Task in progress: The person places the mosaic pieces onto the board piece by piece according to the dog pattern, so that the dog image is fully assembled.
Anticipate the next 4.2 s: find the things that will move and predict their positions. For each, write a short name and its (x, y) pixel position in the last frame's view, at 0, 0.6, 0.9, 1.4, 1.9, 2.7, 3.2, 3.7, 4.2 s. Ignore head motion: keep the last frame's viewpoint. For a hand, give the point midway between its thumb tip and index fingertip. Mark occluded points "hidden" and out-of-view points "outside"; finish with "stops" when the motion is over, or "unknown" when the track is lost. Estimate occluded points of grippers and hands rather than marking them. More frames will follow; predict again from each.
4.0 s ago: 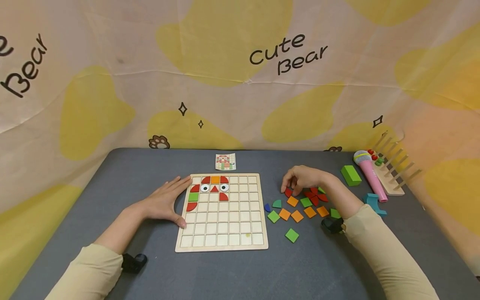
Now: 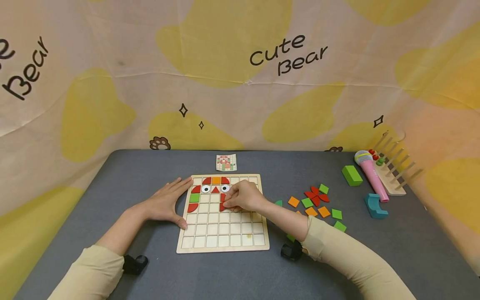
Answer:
red quarter-circle tile: (315, 191) (315, 191) (315, 191) (315, 191) (315, 191) (311, 187) (306, 184) (268, 180) (231, 183)
right hand: (221, 206) (222, 206) (229, 198) (272, 176) (305, 182) (309, 189) (303, 184) (265, 183) (227, 187)

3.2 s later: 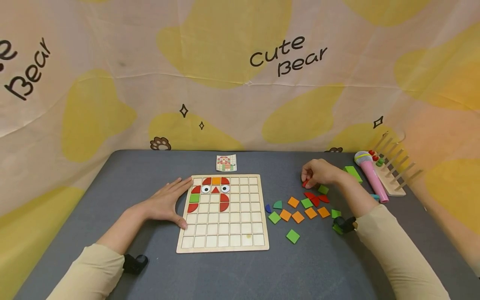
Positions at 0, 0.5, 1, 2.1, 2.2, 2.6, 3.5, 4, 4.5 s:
red quarter-circle tile: (306, 184) (268, 181) (231, 183) (205, 199) stops
right hand: (302, 184) (264, 184) (227, 187) (202, 196) (202, 196) (202, 197) (229, 183) (280, 182) (304, 194)

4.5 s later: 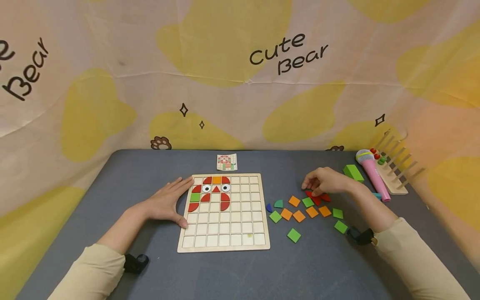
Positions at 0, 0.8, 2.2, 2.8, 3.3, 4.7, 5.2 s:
red quarter-circle tile: (310, 194) (310, 193) (255, 191) (230, 193) (216, 196) (204, 207) (205, 206)
right hand: (305, 193) (306, 196) (249, 193) (224, 191) (210, 194) (200, 204) (230, 185)

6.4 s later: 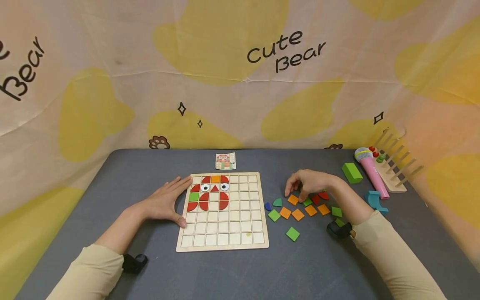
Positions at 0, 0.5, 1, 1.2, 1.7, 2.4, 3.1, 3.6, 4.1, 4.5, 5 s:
orange square tile: (293, 200) (293, 199) (288, 194) (289, 193) (272, 185) (233, 186) (213, 200) (213, 206) stops
right hand: (291, 200) (291, 201) (288, 196) (285, 195) (268, 186) (229, 185) (209, 198) (209, 203) (209, 204) (209, 204) (227, 188)

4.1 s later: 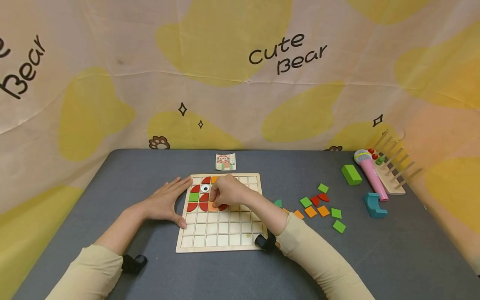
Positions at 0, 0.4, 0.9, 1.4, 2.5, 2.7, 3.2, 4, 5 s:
green square tile: (305, 203) (305, 203) (305, 203) (305, 203) (304, 200) (294, 198) (264, 201) (233, 199) (212, 217)
right hand: (209, 205) (210, 205) (227, 189) (286, 181) (300, 202) (292, 199) (261, 199) (230, 198) (207, 215)

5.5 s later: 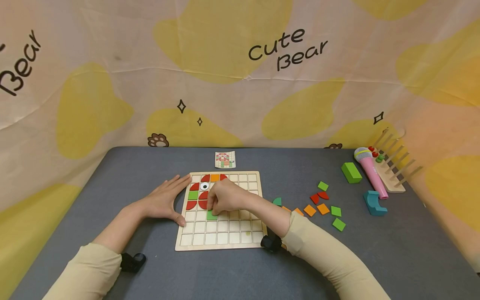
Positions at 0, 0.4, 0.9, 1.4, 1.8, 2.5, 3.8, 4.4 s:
green square tile: (273, 214) (273, 214) (273, 214) (273, 214) (273, 214) (271, 214) (214, 219) (211, 226)
right hand: (208, 213) (217, 199) (263, 194) (270, 214) (269, 217) (267, 215) (210, 215) (207, 222)

